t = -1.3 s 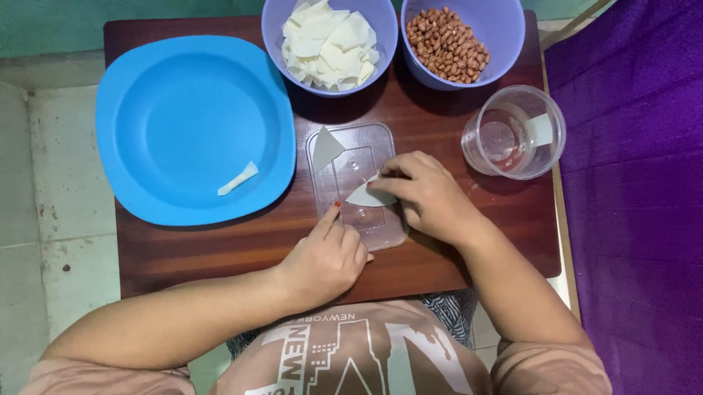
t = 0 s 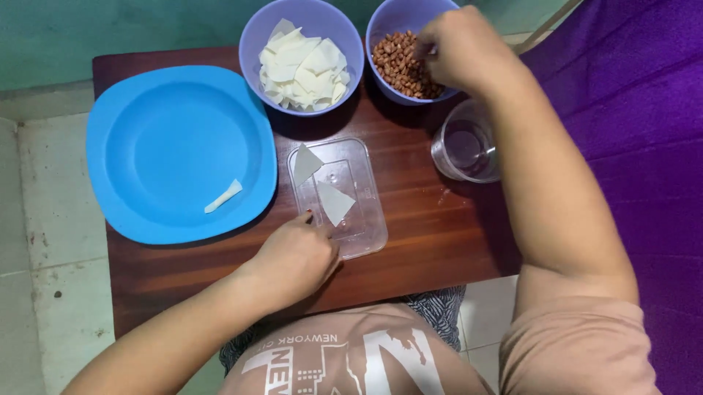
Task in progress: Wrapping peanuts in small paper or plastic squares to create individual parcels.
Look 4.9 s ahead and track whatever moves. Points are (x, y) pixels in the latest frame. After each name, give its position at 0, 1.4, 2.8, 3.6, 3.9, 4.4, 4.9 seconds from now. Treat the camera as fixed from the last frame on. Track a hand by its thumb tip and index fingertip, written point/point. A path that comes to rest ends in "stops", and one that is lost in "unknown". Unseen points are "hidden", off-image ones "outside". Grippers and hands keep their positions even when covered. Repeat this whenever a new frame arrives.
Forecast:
white wrapper piece: (335, 203) (324, 194) (324, 194) (327, 196) stops
left hand: (337, 258)/(321, 255) (326, 217)/(321, 211) stops
right hand: (438, 60)/(421, 52) (336, 208)/(336, 206) (340, 211)/(338, 208) (335, 212)/(337, 210) (335, 211)/(338, 208) (338, 210)/(338, 209) (345, 203)/(333, 197)

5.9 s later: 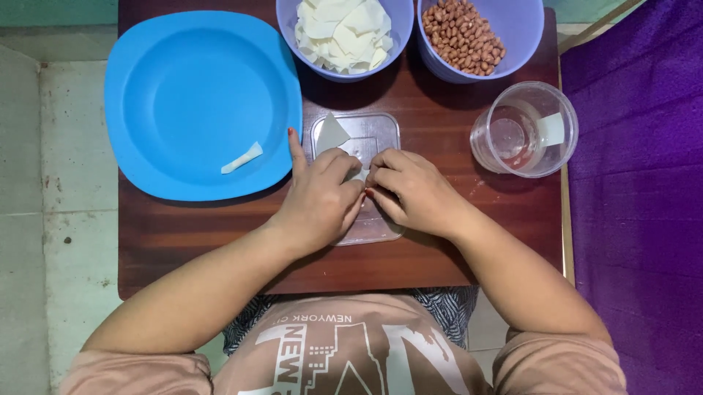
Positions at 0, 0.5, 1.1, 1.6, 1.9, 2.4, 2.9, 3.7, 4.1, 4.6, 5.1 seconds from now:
left hand: (361, 188)/(358, 185) (359, 183)/(356, 182) (360, 186)/(357, 182) (360, 189)/(360, 186) (359, 188)/(358, 187) (361, 184)/(356, 183) (360, 180)/(354, 181) (358, 180)/(353, 177) (356, 176)/(352, 175) (356, 173)/(352, 172) (357, 173)/(353, 168)
right hand: (371, 189)/(381, 191) (371, 189)/(373, 183) (376, 188)/(374, 184) (386, 182)/(367, 176) (375, 192)/(372, 183) (374, 190)/(375, 184) (373, 189)/(373, 183) (371, 185)/(369, 179) (370, 184)/(368, 179) (368, 182)/(364, 174) (366, 177)/(365, 173)

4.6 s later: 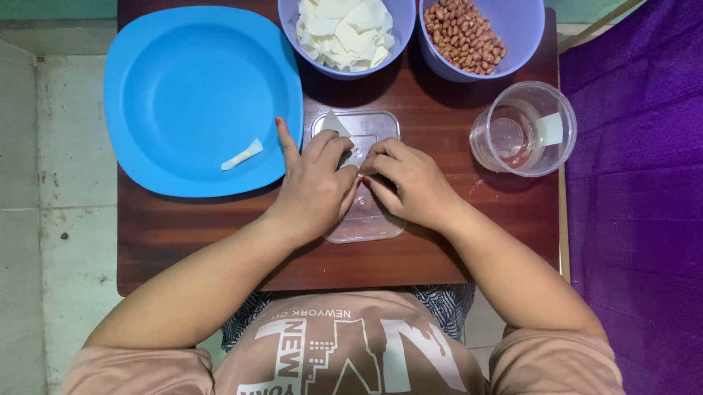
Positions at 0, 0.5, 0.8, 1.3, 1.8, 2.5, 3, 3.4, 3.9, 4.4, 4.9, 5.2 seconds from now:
white wrapper piece: (359, 173) (360, 172) (362, 172) (366, 179) (366, 201) (367, 200) (374, 184) (374, 179) (374, 178) (361, 187) (361, 191) (358, 196)
left hand: (357, 170)/(352, 168) (357, 170)/(353, 165) (357, 167)/(351, 164) (357, 185)/(352, 182) (357, 204)/(358, 207) (360, 199)/(359, 206) (360, 189)/(363, 171) (364, 183)/(375, 170) (364, 184)/(368, 178) (366, 191)/(370, 187) (357, 197)/(360, 193) (350, 200)/(353, 200)
right hand: (368, 179)/(364, 171) (367, 174)/(365, 170) (367, 176)/(365, 168) (368, 188)/(362, 171) (372, 199)/(365, 194) (374, 194)/(365, 191) (377, 182)/(374, 180) (374, 179)/(371, 178) (372, 187)/(373, 166) (374, 184)/(369, 186) (370, 186)/(367, 186) (365, 195)/(362, 190)

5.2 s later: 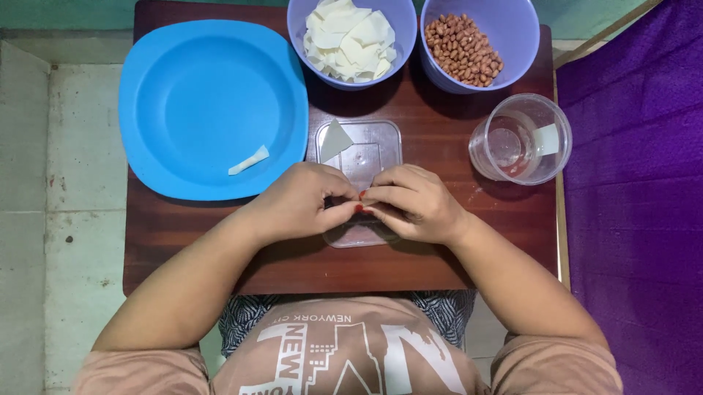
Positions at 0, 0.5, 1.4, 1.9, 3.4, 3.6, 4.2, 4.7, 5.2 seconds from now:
white wrapper piece: (361, 202) (249, 138) (251, 150) (249, 151) (245, 155) stops
triangular white wrapper piece: (335, 139) (335, 139) (335, 139) (335, 139) (336, 134) (336, 138) (340, 98) hidden hidden
left hand: (354, 206)/(356, 206) (228, 144)/(230, 147) (233, 155)/(232, 158) (233, 155)/(232, 157) (349, 178)/(333, 145) (337, 151)/(329, 144) (329, 92)/(321, 104) (354, 26)/(350, 27) (335, 92)/(343, 88)
right hand: (368, 201)/(365, 196) (371, 197)/(366, 188) (369, 197)/(368, 194) (369, 198)/(367, 196) (368, 186)/(366, 165) (367, 186)/(364, 166) (369, 186)/(367, 165) (371, 188)/(367, 166) (375, 178)/(378, 143)

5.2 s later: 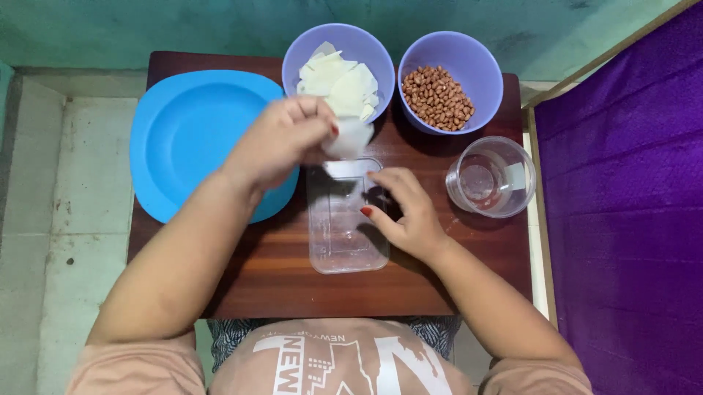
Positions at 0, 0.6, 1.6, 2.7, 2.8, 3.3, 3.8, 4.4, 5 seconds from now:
white wrapper square: (348, 137) (344, 216) (354, 214) (356, 213) (356, 213) (352, 204) stops
left hand: (326, 130)/(334, 126) (319, 211)/(331, 209) (341, 249)/(347, 226) (343, 240)/(340, 230) (343, 240)/(341, 228) (346, 234)/(342, 226) (348, 233)/(345, 226) (348, 226)/(342, 225) (345, 227)/(341, 224)
right hand: (363, 206)/(366, 175) (360, 212)/(352, 190) (432, 213)/(415, 202) (461, 100)/(451, 90) (431, 176)/(417, 163) (360, 224)/(347, 218) (357, 228)/(351, 212) (359, 230)/(343, 213) (360, 221)/(344, 204)

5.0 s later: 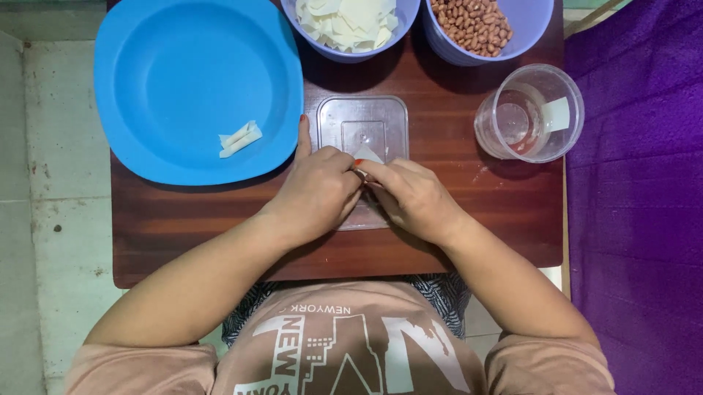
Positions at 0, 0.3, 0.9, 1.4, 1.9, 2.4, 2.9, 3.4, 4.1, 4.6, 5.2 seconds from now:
right hand: (374, 179)/(358, 160) (376, 184)/(359, 162) (377, 178)/(360, 157) (376, 181)/(359, 154) (376, 180)/(361, 151) (393, 170)/(361, 149) (395, 169)/(363, 153) (380, 179)/(363, 153) (378, 178)/(362, 152) (396, 170)/(362, 149) (380, 178)/(363, 151)

